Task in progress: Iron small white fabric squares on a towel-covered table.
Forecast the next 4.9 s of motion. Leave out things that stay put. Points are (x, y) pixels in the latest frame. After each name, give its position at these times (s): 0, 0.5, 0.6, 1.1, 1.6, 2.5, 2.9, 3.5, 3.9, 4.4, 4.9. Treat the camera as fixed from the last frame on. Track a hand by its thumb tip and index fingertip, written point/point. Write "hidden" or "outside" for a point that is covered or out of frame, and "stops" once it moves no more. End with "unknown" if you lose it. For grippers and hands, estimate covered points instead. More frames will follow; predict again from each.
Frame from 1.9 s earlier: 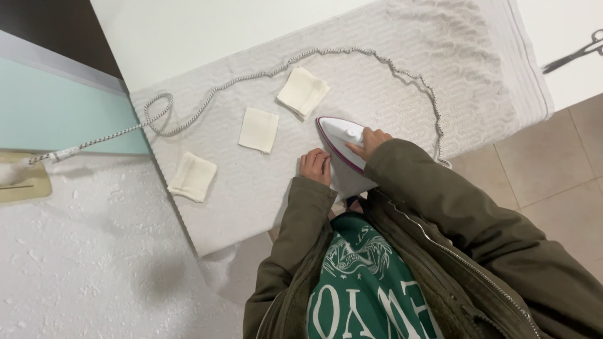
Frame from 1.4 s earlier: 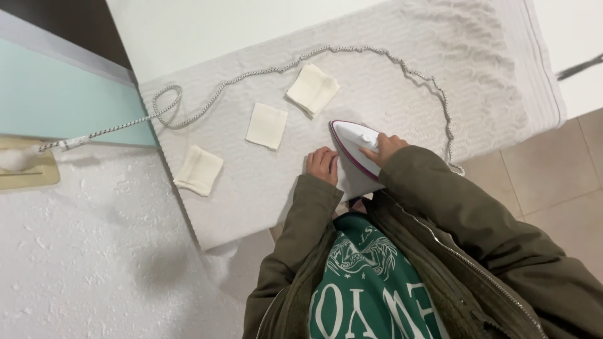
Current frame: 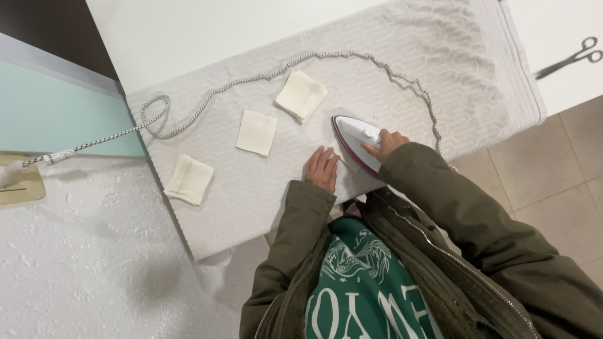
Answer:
white and purple iron: (363, 145) (365, 141) (365, 141) (375, 142) (372, 142) (352, 144) (371, 146) (398, 137) (402, 138) (408, 140) (409, 135)
white fabric square: (347, 157) (347, 157) (347, 157) (347, 157) (347, 157) (347, 157) (347, 157) (357, 154) (272, 126) (259, 135) (255, 137)
left hand: (334, 167)/(338, 157) (337, 167)/(341, 156) (337, 167)/(341, 156) (335, 165)/(340, 156) (328, 162)/(328, 154) (322, 162)/(321, 154) (331, 158)/(325, 147) (347, 145)/(338, 141) (265, 132)/(259, 122) (256, 142)/(244, 133) (190, 169)/(183, 164)
right hand: (362, 146)/(383, 141) (364, 142)/(386, 137) (365, 141)/(386, 139) (374, 142)/(397, 138) (374, 144)/(394, 144) (352, 146)/(374, 143) (369, 145)/(392, 142) (395, 134)/(417, 134) (398, 134)/(422, 137) (405, 135)/(428, 137) (406, 131)/(430, 134)

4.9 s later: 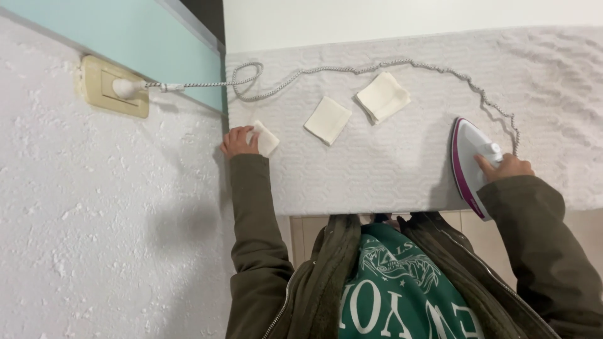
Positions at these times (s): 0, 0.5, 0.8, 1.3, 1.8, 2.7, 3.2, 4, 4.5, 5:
white and purple iron: (476, 163) (473, 165) (464, 151) (412, 163) (414, 166) (408, 164) (411, 164) (415, 166) (423, 162) (429, 158)
white fabric square: (263, 139) (314, 128) (406, 152) hidden hidden hidden hidden hidden (404, 158) (404, 158)
left hand: (257, 136)/(253, 129) (306, 138)/(296, 134) (389, 153)/(385, 140) (381, 166)/(390, 159) (384, 165)/(389, 160) (383, 165)/(387, 160) (384, 164)/(388, 160) (387, 172)/(395, 167) (391, 178)/(401, 172) (390, 176)/(401, 170)
right hand: (475, 158)/(499, 168) (474, 160)/(497, 170) (463, 154)/(487, 160) (412, 166)/(433, 168) (412, 170)/(433, 170) (409, 169)/(431, 172) (412, 170)/(433, 169) (416, 166)/(438, 166) (423, 162)/(446, 161) (428, 158)/(451, 161)

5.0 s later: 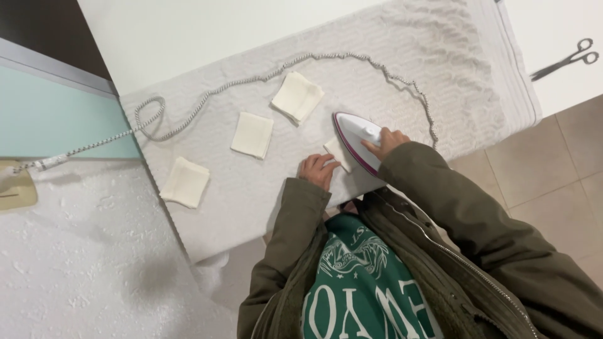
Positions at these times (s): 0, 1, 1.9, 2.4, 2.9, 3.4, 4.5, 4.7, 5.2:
white and purple iron: (362, 142) (414, 141) (350, 146) (351, 147) (348, 160) (348, 159) (349, 155) (348, 150) (357, 149)
white fabric square: (338, 153) (358, 149) (340, 165) stops
left hand: (330, 172)/(338, 163) (348, 142)/(343, 136) (324, 172)/(328, 164) (324, 171)/(328, 163) (325, 173)/(325, 167) (323, 174)/(322, 167) (324, 175)/(321, 167) (321, 180)/(328, 167) (323, 180)/(335, 170)
right hand: (360, 142)/(382, 139) (414, 145)/(434, 147) (350, 151)/(370, 145) (353, 153)/(370, 152) (347, 164)/(366, 154) (347, 164)/(367, 158) (348, 159)/(368, 153) (350, 156)/(370, 152) (357, 149)/(377, 144)

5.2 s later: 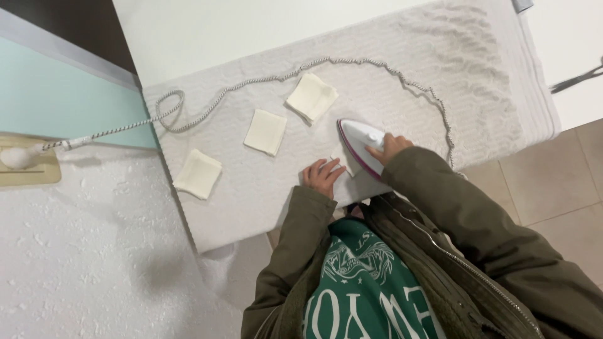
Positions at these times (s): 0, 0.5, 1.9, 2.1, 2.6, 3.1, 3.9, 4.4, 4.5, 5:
white and purple iron: (367, 149) (375, 146) (410, 140) (412, 139) (415, 139) (414, 138) (414, 137) (393, 134) (379, 143) (359, 155)
white fabric square: (346, 162) (346, 162) (266, 135) (266, 133) (266, 130) (262, 136) stops
white fabric square: (198, 174) (198, 174) (198, 174) (198, 174) (198, 174) (198, 174) (195, 164) (341, 147) (342, 149) (337, 163)
left hand: (331, 178)/(343, 168) (341, 163)/(339, 152) (260, 130)/(256, 115) (263, 131)/(259, 112) (265, 126)/(263, 106) (257, 127)/(243, 107) (209, 170)/(202, 169) (326, 149)/(315, 135) (326, 152)/(320, 140) (325, 164)/(328, 158)
right hand: (366, 148)/(386, 144) (374, 147)/(395, 146) (407, 136)/(431, 139) (409, 134)/(432, 137) (411, 135)/(434, 138) (411, 133)/(434, 135) (411, 133)/(434, 135) (392, 137)/(414, 135) (379, 145)/(400, 141) (357, 156)/(374, 151)

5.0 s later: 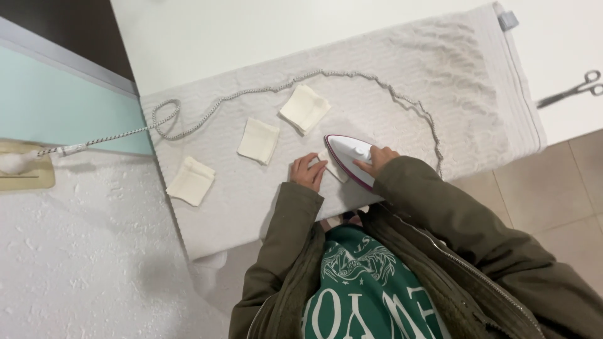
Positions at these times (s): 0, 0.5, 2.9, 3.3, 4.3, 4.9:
left hand: (322, 169)/(326, 162) (323, 167)/(323, 162) outside (331, 177)/(336, 169) (332, 182)/(319, 159) (341, 184)/(339, 160)

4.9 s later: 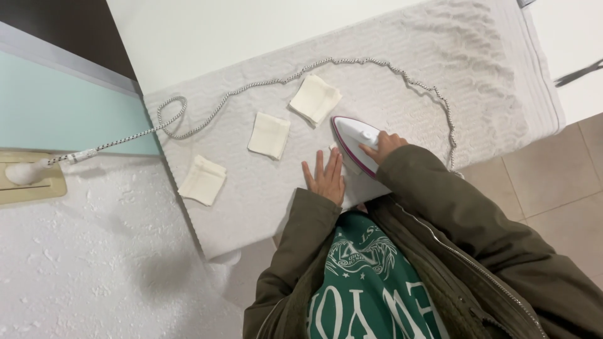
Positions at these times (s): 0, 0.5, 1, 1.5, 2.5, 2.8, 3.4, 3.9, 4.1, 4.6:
white and purple iron: (361, 145) (363, 142) (364, 141) (367, 144) (354, 154) (353, 154) (361, 148) (389, 145) (403, 138) (406, 126)
white fabric square: (347, 162) (347, 162) (347, 162) (347, 162) (347, 162) (347, 162) (347, 162) (358, 153) (361, 150) (354, 146)
left hand: (341, 178)/(339, 154) (340, 177)/(338, 153) (340, 176)/(337, 152) (340, 179)/(337, 154) (339, 176)/(323, 152) (340, 177)/(326, 154) (337, 173)/(327, 159) (349, 147)/(336, 138) (351, 147)/(342, 142) (346, 158)/(338, 142)
right hand: (361, 148)/(383, 145) (363, 146)/(385, 142) (364, 142)/(386, 140) (366, 142)/(388, 138) (352, 153)/(373, 149) (351, 155)/(371, 150) (360, 149)/(382, 146) (388, 144)/(411, 145) (403, 137)/(424, 142) (405, 134)/(428, 135)

